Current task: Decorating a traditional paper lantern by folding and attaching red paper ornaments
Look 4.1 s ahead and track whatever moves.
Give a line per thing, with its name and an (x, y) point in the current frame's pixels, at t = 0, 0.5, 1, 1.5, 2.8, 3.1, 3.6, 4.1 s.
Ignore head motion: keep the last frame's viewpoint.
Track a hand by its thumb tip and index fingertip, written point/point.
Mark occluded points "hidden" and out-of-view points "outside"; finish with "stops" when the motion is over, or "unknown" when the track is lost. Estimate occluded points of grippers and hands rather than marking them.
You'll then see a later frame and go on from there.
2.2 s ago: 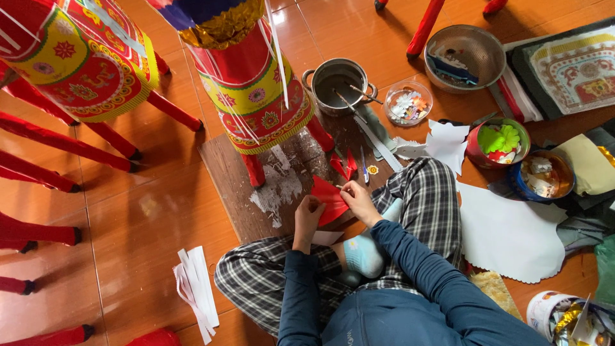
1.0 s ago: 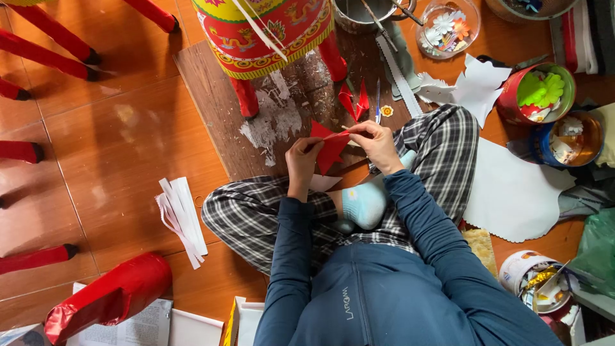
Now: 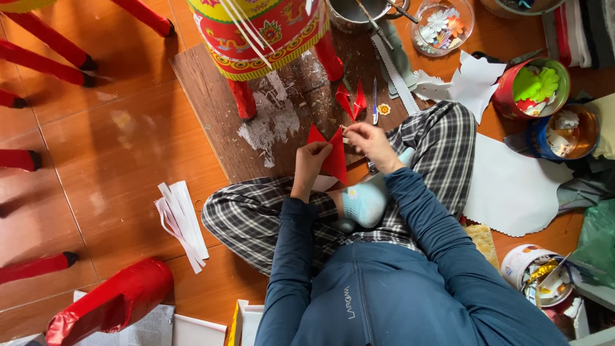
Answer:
red paper triangle: (332, 157) (336, 160) (335, 162) (335, 162) (331, 154) (333, 164) (332, 167) (330, 181)
left hand: (330, 145)/(331, 146) (336, 147)/(336, 148) (335, 145)/(336, 146) (334, 145)/(334, 146) (333, 154)/(328, 165) (333, 163)/(332, 166) (318, 174)/(332, 166) (335, 166)/(336, 168)
right hand: (346, 133)/(344, 130) (337, 138)/(339, 138) (340, 138)/(339, 135) (343, 136)/(341, 134) (353, 142)/(352, 135) (358, 149)/(353, 142) (358, 149)/(355, 144) (348, 156)/(338, 149)

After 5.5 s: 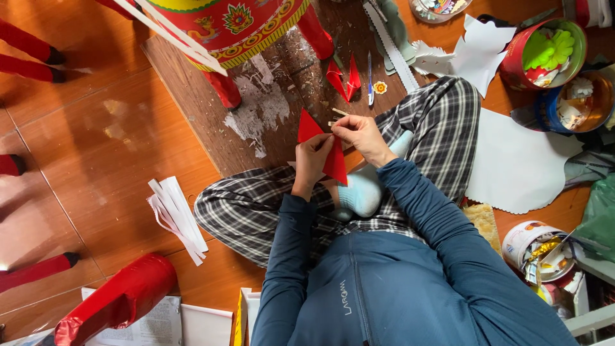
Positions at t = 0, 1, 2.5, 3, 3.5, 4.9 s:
red paper triangle: (329, 154) (329, 152) (330, 147) (331, 154) (338, 144) (316, 138)
left hand: (330, 138)/(334, 138) (329, 137)/(334, 138) (329, 135)/(333, 134) (334, 142)/(336, 143) (332, 139)/(335, 136) (338, 150)/(336, 147)
right hand: (331, 129)/(332, 126) (329, 131)/(331, 130) (331, 129)/(333, 130) (350, 115)/(350, 115) (344, 126)/(347, 125) (344, 141)/(334, 141)

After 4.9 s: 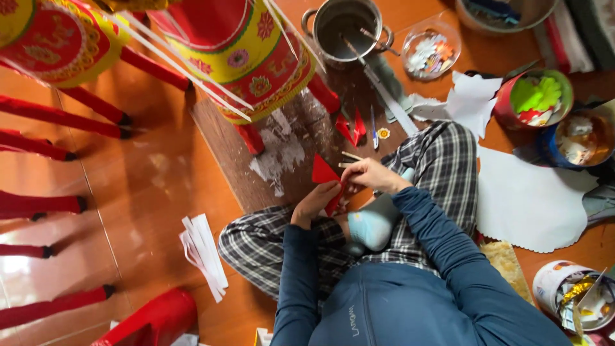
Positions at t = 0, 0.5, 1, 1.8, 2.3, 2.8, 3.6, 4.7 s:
red paper triangle: (326, 177) (323, 173) (324, 174) (327, 176) (325, 173) (326, 170) (322, 166) (322, 164)
folded red paper ornament: hidden hidden hidden hidden (352, 180) (349, 180) (334, 160) (340, 167)
left hand: (345, 187)/(344, 186) (341, 180)/(346, 183) (339, 178)/(346, 188) (341, 180)/(340, 178) (340, 189)/(341, 189) (343, 181)/(344, 181) (345, 172)/(335, 164) (330, 170)/(331, 170)
right hand: (351, 179)/(341, 178) (335, 176)/(336, 171) (340, 167)/(340, 166) (338, 175)/(341, 176) (356, 155)/(357, 159) (359, 152)/(358, 155) (339, 181)/(339, 180) (351, 159)/(349, 157)

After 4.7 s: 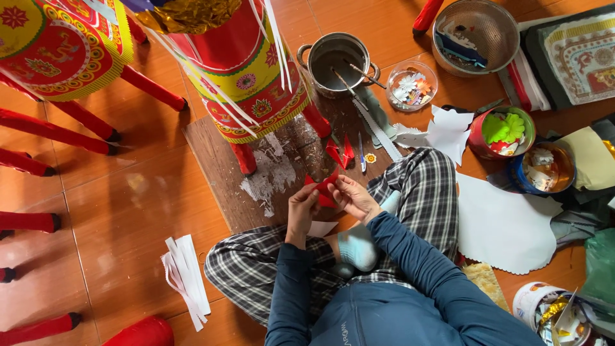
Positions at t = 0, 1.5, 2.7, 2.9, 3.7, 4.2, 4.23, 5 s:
red paper triangle: (309, 184) (309, 185) (313, 192) (311, 190) (309, 191) (310, 192) (310, 192) (290, 202)
folded red paper ornament: (327, 187) (321, 197) (320, 186) (320, 183) (335, 180) (326, 200) (326, 200) (345, 158)
small beige stapler: (339, 181) (339, 181) (333, 187) (337, 190) (340, 187) (329, 178) (329, 178) (336, 195)
left hand: (317, 190)/(318, 189) (322, 200)/(319, 185) (313, 197)/(316, 199) (312, 195)/(314, 195) (323, 200)/(325, 183) (328, 202)/(324, 194) (329, 202)/(324, 194) (319, 197)/(315, 196)
right hand: (337, 179)/(335, 178) (325, 207)/(324, 204) (335, 193)/(339, 186) (335, 188)/(332, 182) (327, 196)/(331, 195) (321, 196)/(326, 175) (322, 193)/(327, 174) (335, 205)/(337, 189)

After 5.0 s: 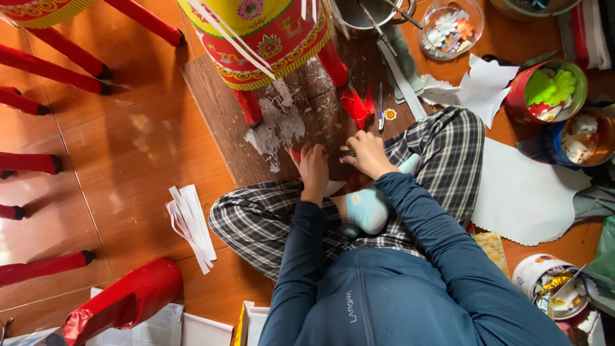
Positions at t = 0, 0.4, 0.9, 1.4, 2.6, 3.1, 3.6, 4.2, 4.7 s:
red paper triangle: (296, 156) (328, 174) (332, 161) (332, 163) (347, 156) (340, 151) (340, 150) (339, 173) (344, 165)
small beige stapler: (347, 154) (361, 176) stops
left hand: (328, 153)/(324, 151) (328, 148)/(334, 145) (330, 159)/(331, 159) (333, 156)/(334, 155) (329, 157)/(334, 154) (335, 149)/(336, 144) (328, 152)/(333, 148) (348, 161)/(353, 162) (350, 156)/(351, 165)
right hand: (344, 162)/(349, 145) (340, 154)/(337, 153) (349, 152)/(349, 152) (344, 148)/(343, 147) (363, 132)/(363, 130) (359, 138)/(359, 134) (366, 135)/(359, 130) (352, 151)/(343, 140) (344, 138)/(343, 136)

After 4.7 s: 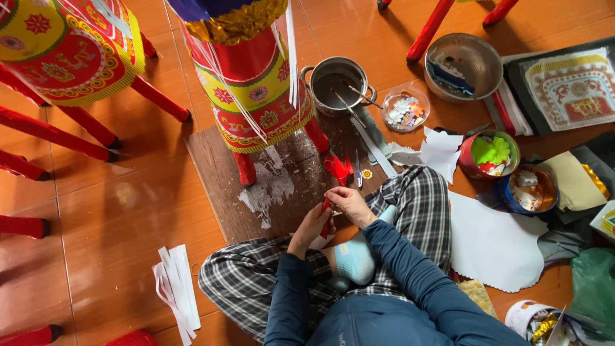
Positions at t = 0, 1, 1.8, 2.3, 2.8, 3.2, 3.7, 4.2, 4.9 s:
red paper triangle: (328, 217) (329, 221) (323, 224) (332, 208) (332, 211) (312, 196) (317, 199) (307, 199) (322, 199)
left hand: (333, 208)/(334, 217) (330, 209)/(336, 219) (322, 208)/(322, 208) (322, 216)/(325, 216) (326, 215)/(325, 217) (307, 204)/(304, 199) (309, 203)/(307, 202) (303, 204)/(300, 198) (313, 203)/(312, 205)
right hand: (326, 193)/(325, 192) (330, 191)/(328, 192) (319, 205)/(321, 206) (337, 185)/(336, 189) (341, 185)/(340, 187) (318, 214)/(318, 211) (316, 218)/(320, 215) (317, 210)/(314, 199) (329, 195)/(332, 190)

